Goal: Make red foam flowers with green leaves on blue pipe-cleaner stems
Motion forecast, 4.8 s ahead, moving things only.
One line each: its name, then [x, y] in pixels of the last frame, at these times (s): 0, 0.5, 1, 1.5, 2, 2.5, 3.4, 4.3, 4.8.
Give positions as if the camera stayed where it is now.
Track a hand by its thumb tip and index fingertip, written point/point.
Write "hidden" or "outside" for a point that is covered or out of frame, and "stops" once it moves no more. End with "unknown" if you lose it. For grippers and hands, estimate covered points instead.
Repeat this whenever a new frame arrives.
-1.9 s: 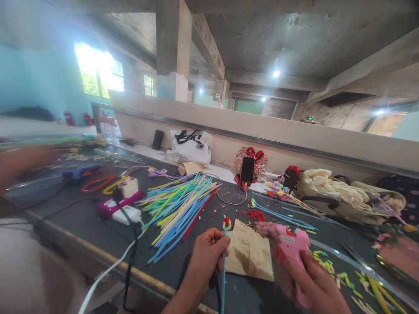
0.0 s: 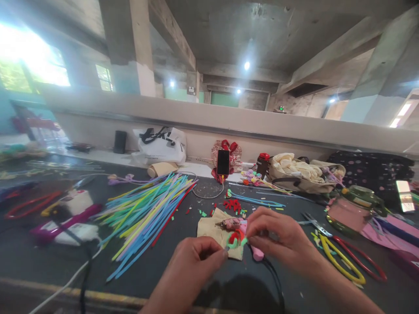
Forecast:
red flower on blue pipe-cleaner stem: [227, 249] [231, 256] [230, 258] [227, 257] [221, 245] [220, 240] [220, 242] [223, 247] [217, 244]
left hand: [227, 254]/[224, 270] [222, 260]/[225, 276] [222, 261]/[223, 276] [219, 259]/[221, 275] [215, 248]/[218, 258] [213, 250]/[218, 248] [214, 248]/[218, 252] [216, 254]/[220, 259] [215, 248]/[213, 261]
right hand: [250, 241]/[248, 247] [241, 247]/[240, 253] [239, 247]/[239, 253] [238, 245]/[235, 251] [244, 233]/[235, 234] [241, 240]/[231, 238] [236, 239]/[227, 235] [234, 244]/[232, 245] [245, 222]/[237, 227]

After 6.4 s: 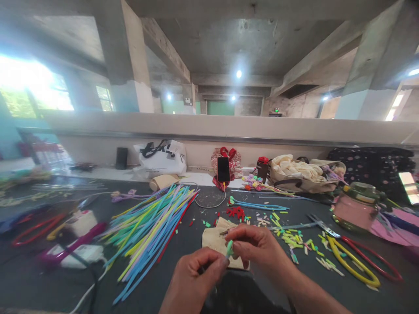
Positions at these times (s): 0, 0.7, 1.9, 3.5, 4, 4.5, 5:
red flower on blue pipe-cleaner stem: [227, 258] [222, 256] [220, 252] [214, 247] [221, 250] [223, 252] [222, 255]
left hand: [226, 259]/[225, 278] [229, 259]/[225, 258] [219, 258]/[214, 267] unknown
right hand: [231, 247]/[226, 244] [227, 250]/[225, 247] [235, 229]/[226, 235] [225, 236]/[219, 222] [225, 241]/[220, 228] [226, 241]/[225, 237] [236, 236]/[228, 235]

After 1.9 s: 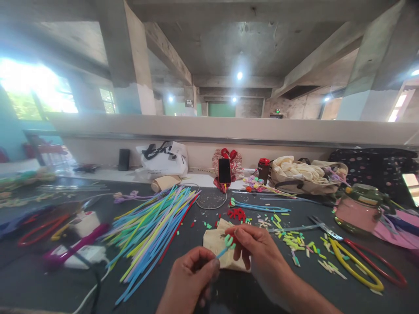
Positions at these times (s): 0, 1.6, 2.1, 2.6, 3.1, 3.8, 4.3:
red flower on blue pipe-cleaner stem: [221, 254] [215, 249] [222, 251] [224, 254] [223, 257] [228, 265] [228, 268]
right hand: [236, 230]/[227, 236] [226, 238]/[220, 224] [226, 243]/[221, 230] [227, 243]/[225, 238] [237, 238]/[229, 236] [242, 259]/[238, 267] [240, 258]/[237, 270]

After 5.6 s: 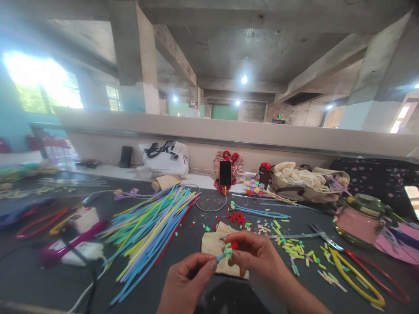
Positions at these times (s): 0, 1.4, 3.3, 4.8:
red flower on blue pipe-cleaner stem: [219, 258] [225, 266] [214, 263] [200, 309]
left hand: [217, 263]/[218, 266] [220, 270]/[226, 274] unknown
right hand: [230, 259]/[224, 246] [241, 260]/[232, 260] [213, 259]/[219, 267] unknown

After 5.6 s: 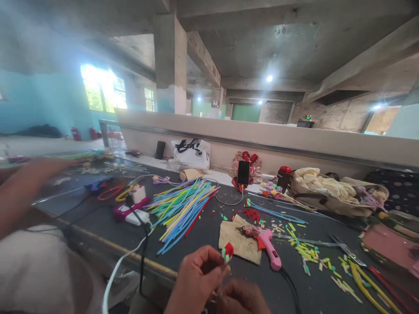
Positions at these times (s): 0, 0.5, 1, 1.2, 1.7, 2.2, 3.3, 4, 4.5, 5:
red flower on blue pipe-cleaner stem: [222, 272] [228, 271] [230, 276] [219, 272] [201, 251] [215, 227] [221, 220] [219, 217] stops
left hand: [229, 266]/[222, 273] [232, 271]/[230, 278] [238, 275]/[229, 283] [225, 266]/[218, 274] [206, 241]/[202, 252] [220, 219]/[216, 226] [227, 214]/[222, 217] [225, 210]/[220, 215] [221, 206]/[220, 215] [222, 208]/[218, 211]

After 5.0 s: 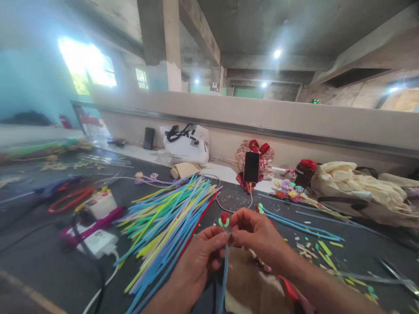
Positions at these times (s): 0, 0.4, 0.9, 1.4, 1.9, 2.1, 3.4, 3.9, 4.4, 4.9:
pink hot glue gun: [288, 283] [288, 283] [288, 283] [288, 283] [294, 277] [294, 277] [309, 257] [290, 275] [289, 288] [282, 285]
red flower on blue pipe-cleaner stem: [227, 246] [228, 276] outside outside [226, 287] [228, 286] [224, 284] [219, 292] stops
small green foam leaf: [230, 232] [232, 266] outside outside hidden hidden hidden hidden hidden hidden
left hand: [229, 234]/[223, 237] [233, 269]/[230, 278] outside outside [238, 264]/[233, 271] [240, 264]/[234, 269] [230, 259]/[226, 270] [226, 263]/[223, 274] [224, 268]/[222, 277] [223, 269]/[221, 276]
right hand: [233, 238]/[232, 230] [235, 278]/[234, 256] outside [320, 313]/[308, 303] [310, 302]/[315, 312] [309, 300]/outside [315, 300]/[293, 273] [291, 311]/[274, 295] outside outside/[269, 303]

